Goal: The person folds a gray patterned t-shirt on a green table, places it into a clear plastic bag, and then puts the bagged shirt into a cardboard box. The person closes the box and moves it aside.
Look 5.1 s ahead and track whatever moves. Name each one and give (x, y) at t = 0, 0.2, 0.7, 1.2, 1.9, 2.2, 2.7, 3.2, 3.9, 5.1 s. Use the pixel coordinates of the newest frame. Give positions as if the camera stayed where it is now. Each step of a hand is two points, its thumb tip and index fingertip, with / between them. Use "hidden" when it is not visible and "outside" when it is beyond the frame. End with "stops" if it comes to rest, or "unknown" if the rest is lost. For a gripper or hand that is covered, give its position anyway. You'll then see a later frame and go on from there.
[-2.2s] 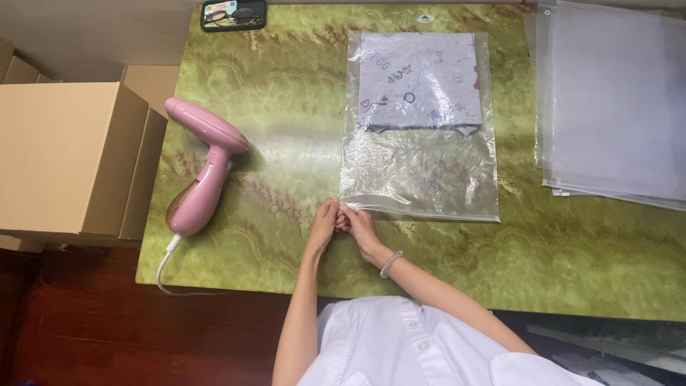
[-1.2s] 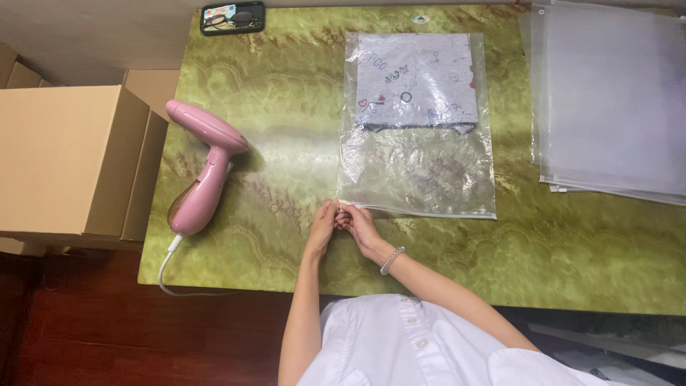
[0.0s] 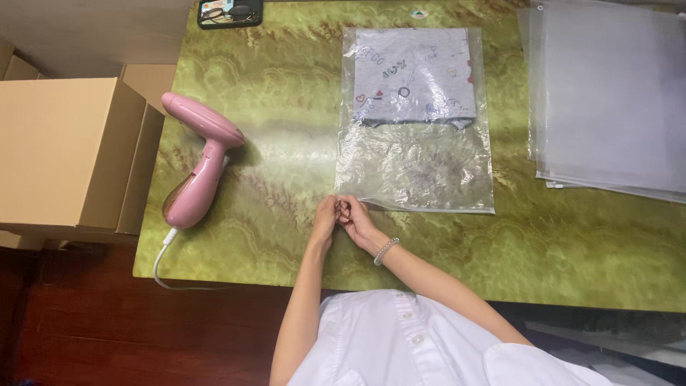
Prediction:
clear plastic bag with gray patterned t-shirt: (414, 118) (414, 118) (412, 116) (415, 117) (412, 125) (409, 127) (407, 148) (405, 160) (413, 104) (402, 146)
left hand: (340, 198)/(341, 205) (339, 196)/(338, 204) (333, 186)/(328, 197) (329, 186)/(325, 196) (325, 178)/(326, 178) (334, 149)/(333, 148) (334, 171)/(334, 170) (336, 172)/(337, 177) (330, 82)/(331, 84) (330, 171)/(329, 174)
right hand: (337, 196)/(338, 205) (344, 194)/(347, 203) (411, 191)/(415, 202) (493, 202)/(496, 215) (495, 197)/(488, 201) (479, 160)/(477, 167) (479, 185)/(476, 189) (480, 178)/(473, 187) (525, 86)/(519, 93) (471, 182)/(470, 184)

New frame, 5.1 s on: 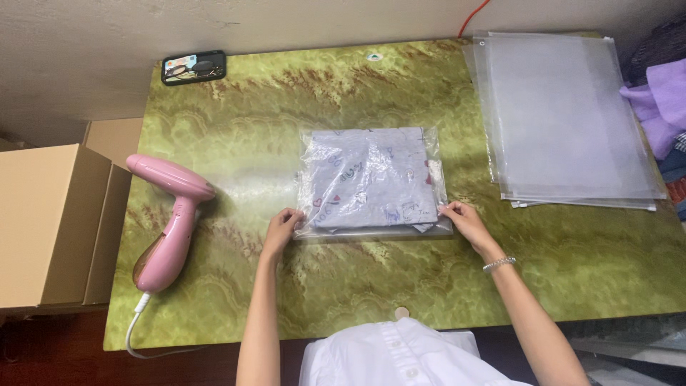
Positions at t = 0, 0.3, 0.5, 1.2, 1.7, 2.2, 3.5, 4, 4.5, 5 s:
clear plastic bag with gray patterned t-shirt: (371, 182) (371, 187) (372, 193) (371, 196) (369, 200) (370, 200) (331, 192) stops
left hand: (303, 215)/(303, 217) (304, 209)/(303, 213) (302, 216)/(302, 218) (368, 191)/(364, 173) (318, 200)/(313, 186) (363, 156)/(360, 142) (228, 234)/(227, 233) outside outside outside
right hand: (441, 211)/(440, 213) (440, 205)/(441, 204) (441, 209)/(443, 211) (373, 194)/(373, 172) (413, 197)/(418, 175) (363, 163)/(364, 146) (378, 169)/(380, 167) (130, 273)/(139, 265) outside outside

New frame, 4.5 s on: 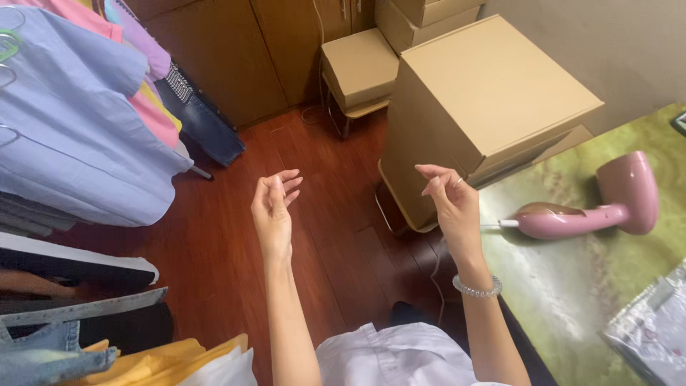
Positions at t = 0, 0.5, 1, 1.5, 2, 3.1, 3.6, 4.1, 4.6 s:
brown cardboard mailer box: (573, 137) (573, 137) (573, 137) (573, 137) (573, 137) (519, 132) (513, 141) (532, 65) outside
left hand: (275, 175)/(287, 193) (255, 49)/(263, 67) outside outside outside (515, 86)/(510, 89) (506, 96)/(502, 98) (528, 19)/(526, 21) outside
right hand: (433, 175)/(428, 197) (353, 39)/(362, 60) outside outside outside (575, 68)/(576, 73) (589, 75)/(586, 83) (602, 15)/(600, 25) outside

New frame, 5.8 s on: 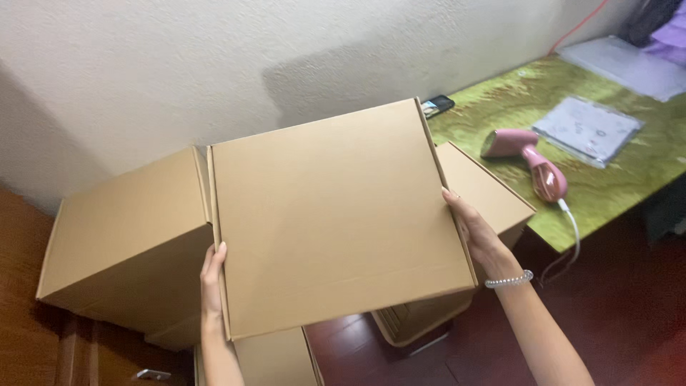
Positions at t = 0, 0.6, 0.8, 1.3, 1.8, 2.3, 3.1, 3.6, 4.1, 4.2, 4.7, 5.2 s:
brown cardboard mailer box: (338, 218) (527, 214) (567, 212) (640, 171) (653, 132) (669, 101) (622, 79) (619, 75) (623, 75) (615, 78) (661, 55) (651, 37)
left hand: (224, 245)/(230, 241) (448, 229)/(436, 223) (489, 220)/(473, 217) (588, 156)/(568, 158) (647, 94)/(612, 103) outside/(665, 93) (633, 73)/(611, 84) (641, 68)/(620, 81) (671, 54)/(645, 82) (666, 68)/(652, 89) outside outside
right hand: (443, 191)/(430, 186) outside outside outside outside outside outside outside outside outside outside outside

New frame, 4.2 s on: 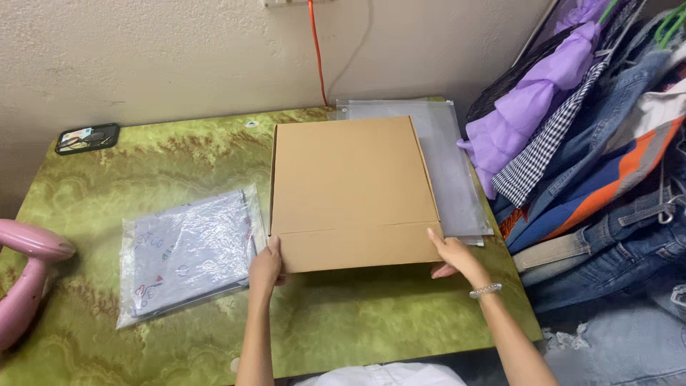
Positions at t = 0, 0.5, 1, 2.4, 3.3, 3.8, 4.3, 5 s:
clear plastic bag with gray patterned t-shirt: (192, 254) (192, 254) (192, 254) (192, 254) (200, 251) (175, 252) (256, 213) (358, 199)
brown cardboard mailer box: (354, 194) (363, 197) (356, 164) (362, 154) stops
left hand: (279, 237)/(277, 255) (251, 169)/(269, 198) (215, 22)/(237, 46) (131, 200)/(143, 197) (133, 254)/(136, 263) (108, 250)/(119, 259) (176, 200)/(185, 210) (301, 184)/(295, 194)
right hand: (420, 232)/(436, 256) (482, 135)/(479, 152) outside/(464, 11) (286, 161)/(282, 158) (242, 233)/(266, 228) (224, 211)/(230, 213) (326, 181)/(330, 181) (411, 168)/(415, 170)

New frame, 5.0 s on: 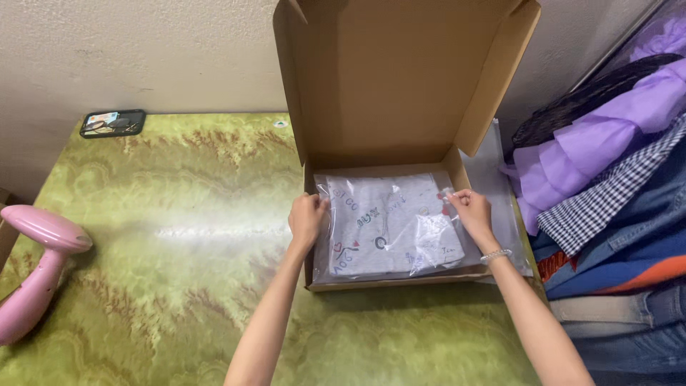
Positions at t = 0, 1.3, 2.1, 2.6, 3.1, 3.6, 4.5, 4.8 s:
brown cardboard mailer box: (391, 166) (393, 164) (406, 234) (397, 229) (294, 220) (243, 217) (226, 230) (213, 236)
left hand: (328, 202)/(320, 211) (313, 149)/(308, 135) (302, 213)/(314, 212) (325, 229)/(308, 223) (205, 218)/(208, 218) (155, 218)/(165, 223) (133, 250)/(149, 261) (101, 253)/(140, 272)
right hand: (449, 197)/(453, 199) (475, 151)/(480, 131) (516, 207)/(491, 205) (483, 221)/(473, 221) (377, 209)/(378, 206) (318, 216)/(329, 213) (288, 250)/(307, 263) (293, 250)/(299, 263)

